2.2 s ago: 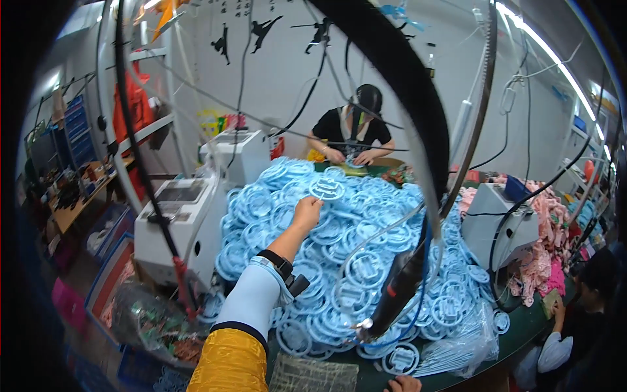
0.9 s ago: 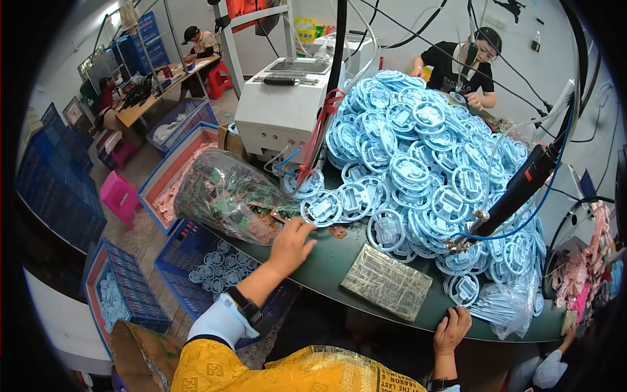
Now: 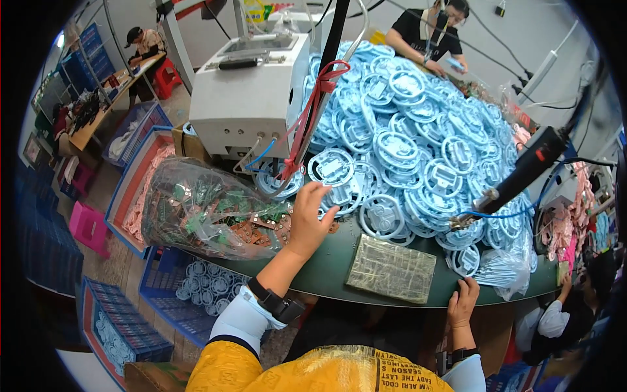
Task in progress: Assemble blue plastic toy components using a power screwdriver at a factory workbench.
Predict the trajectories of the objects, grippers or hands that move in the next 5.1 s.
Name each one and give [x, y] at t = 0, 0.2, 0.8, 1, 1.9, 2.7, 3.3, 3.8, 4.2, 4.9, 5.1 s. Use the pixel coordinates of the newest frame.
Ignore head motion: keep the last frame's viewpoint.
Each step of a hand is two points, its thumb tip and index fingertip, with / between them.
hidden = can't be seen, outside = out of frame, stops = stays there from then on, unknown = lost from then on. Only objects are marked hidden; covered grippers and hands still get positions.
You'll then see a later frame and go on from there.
light blue plastic wheel: [357, 183] [357, 183] [330, 186] [351, 153] [410, 277] [407, 280] [405, 280] [406, 277] [395, 273] [396, 263] [392, 264]
small brown circuit board: [332, 226] [332, 226] [332, 226] [332, 226] [334, 218] [334, 222] [334, 224] [331, 249] [382, 269] [377, 258] [377, 260]
left hand: [333, 208]/[328, 187] [313, 229]/[314, 215] [308, 230]/[306, 218] [315, 219]/[315, 208] [333, 229]/[333, 213] [351, 246]/[352, 234] [325, 229]/[325, 224] [328, 252]/[329, 246] [376, 274]/[384, 265] [370, 260]/[377, 252] [371, 264]/[377, 257]
right hand: [455, 294]/[461, 282] [459, 293]/[467, 282] [348, 187]/[341, 177] [356, 160]/[360, 155] [430, 266]/[439, 255] [522, 189]/[532, 172] [413, 305]/[414, 281] [420, 295]/[420, 279] [411, 289]/[410, 278] [411, 289]/[412, 271] [403, 290]/[403, 275]

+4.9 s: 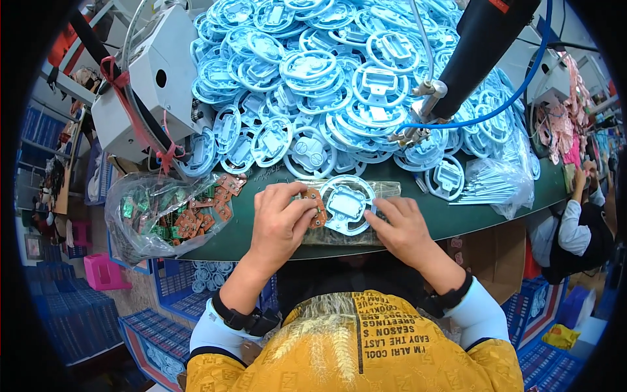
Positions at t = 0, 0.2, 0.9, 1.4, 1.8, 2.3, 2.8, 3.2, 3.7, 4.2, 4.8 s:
light blue plastic wheel: [347, 205] [342, 207] [338, 211] [341, 212] [331, 212] [338, 211] stops
small brown circuit board: [315, 208] [318, 210] [332, 211] [337, 211] [326, 211] [334, 212] stops
thin light blue plastic stick: hidden hidden hidden hidden [468, 208] [441, 206] [405, 213] [392, 208] [388, 208] [385, 209] [391, 206]
black power screwdriver: [475, 47] [475, 47] [475, 47] [475, 47] [475, 47] [475, 47] [475, 47] [475, 47] [475, 47] [475, 47] [484, 32]
left hand: [310, 212]/[312, 202] [315, 215]/[316, 206] [330, 217]/[335, 209] [331, 225]/[334, 209] [325, 231]/[324, 207] [341, 246]/[332, 210] [344, 242]/[333, 207] [343, 244]/[331, 208] stops
right hand: [377, 230]/[368, 210] [367, 235]/[360, 217] [360, 241]/[353, 228] [457, 220]/[458, 204] [472, 215]/[473, 213] [441, 212]/[440, 207] [404, 217]/[405, 212] [393, 213]/[392, 208] [391, 211]/[389, 205] [388, 213]/[385, 205] [454, 87]/[456, 41]

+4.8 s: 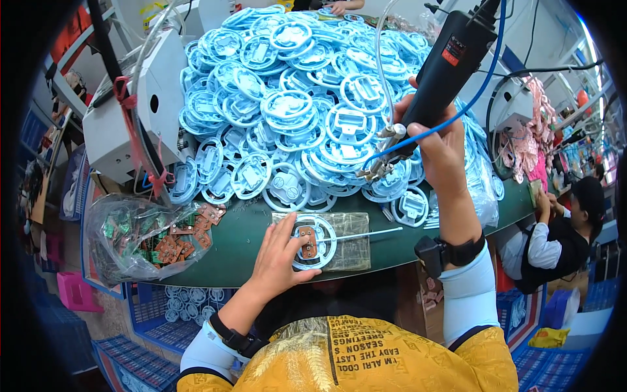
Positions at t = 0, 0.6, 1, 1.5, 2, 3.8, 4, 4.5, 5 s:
black power screwdriver: [441, 80] [425, 100] [457, 84] [428, 85] [452, 75] [413, 139] [370, 125] [386, 103] [372, 97]
right hand: [415, 126]/[419, 85] [365, 125]/[375, 86] [406, 89]/[405, 48] [372, 102]/[455, 48] [419, 64]/[485, 30] [336, 163]/[346, 123] [320, 160]/[332, 118] [324, 111]/[333, 78] [313, 112]/[322, 79]

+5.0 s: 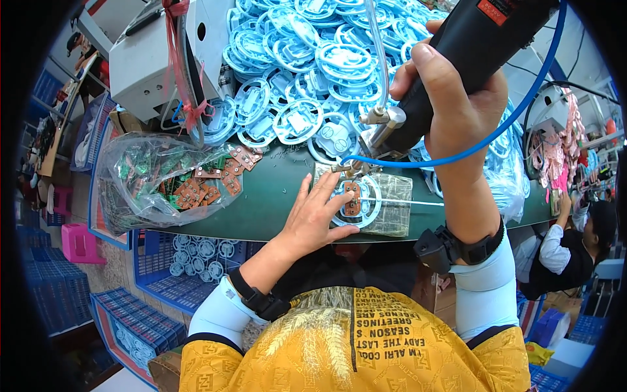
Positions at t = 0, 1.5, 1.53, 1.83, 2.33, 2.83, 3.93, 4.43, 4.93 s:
black power screwdriver: [462, 59] [485, 100] [487, 101] [475, 103] [503, 105] [497, 103] [492, 34] [518, 76] [511, 78]
left hand: [353, 228]/[353, 194] [354, 222]/[356, 188] [354, 222]/[357, 187] [351, 221]/[355, 186] [355, 223]/[346, 197] [353, 222]/[354, 189] [387, 165]/[378, 154] [358, 167]/[352, 164] [305, 101]/[300, 85]
right hand: [422, 51]/[426, 26] [441, 103]/[446, 63] [441, 106]/[448, 67] [423, 123]/[438, 76] [467, 104]/[470, 61] [454, 110]/[462, 74] [459, 23]/[477, 17] [489, 68]/[501, 50] [501, 135]/[520, 114]

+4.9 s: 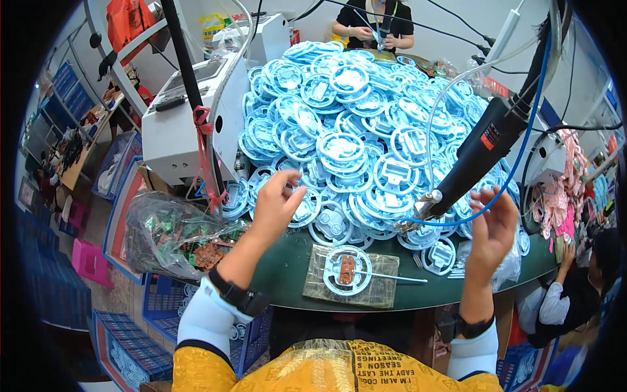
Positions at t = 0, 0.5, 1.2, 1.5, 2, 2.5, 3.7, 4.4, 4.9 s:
left hand: [304, 190]/[300, 176] [349, 118]/[344, 113] [351, 105]/[346, 101] [351, 102]/[347, 98] [351, 108]/[347, 104] [350, 114]/[345, 110] [355, 108]/[351, 103] [350, 113]/[345, 108] [348, 115]/[343, 109]
right hand: [471, 214]/[492, 190] [423, 295]/[428, 283] [417, 294]/[424, 279] [417, 294]/[424, 279] unknown

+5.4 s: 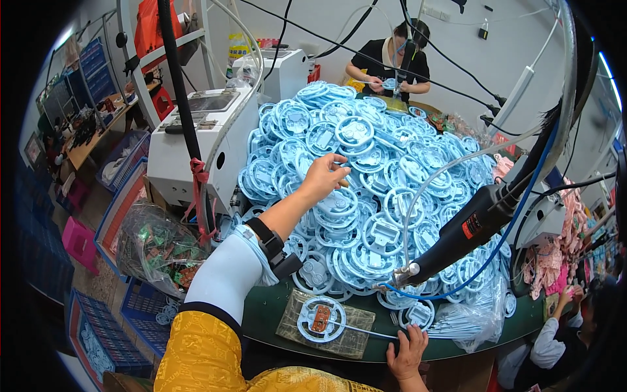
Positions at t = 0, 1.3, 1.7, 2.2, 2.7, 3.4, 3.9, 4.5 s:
right hand: [391, 347]/[400, 334] [392, 345]/[400, 332] [393, 345]/[402, 332] [394, 340]/[409, 328] [394, 342]/[411, 330] [404, 339]/[418, 328] stops

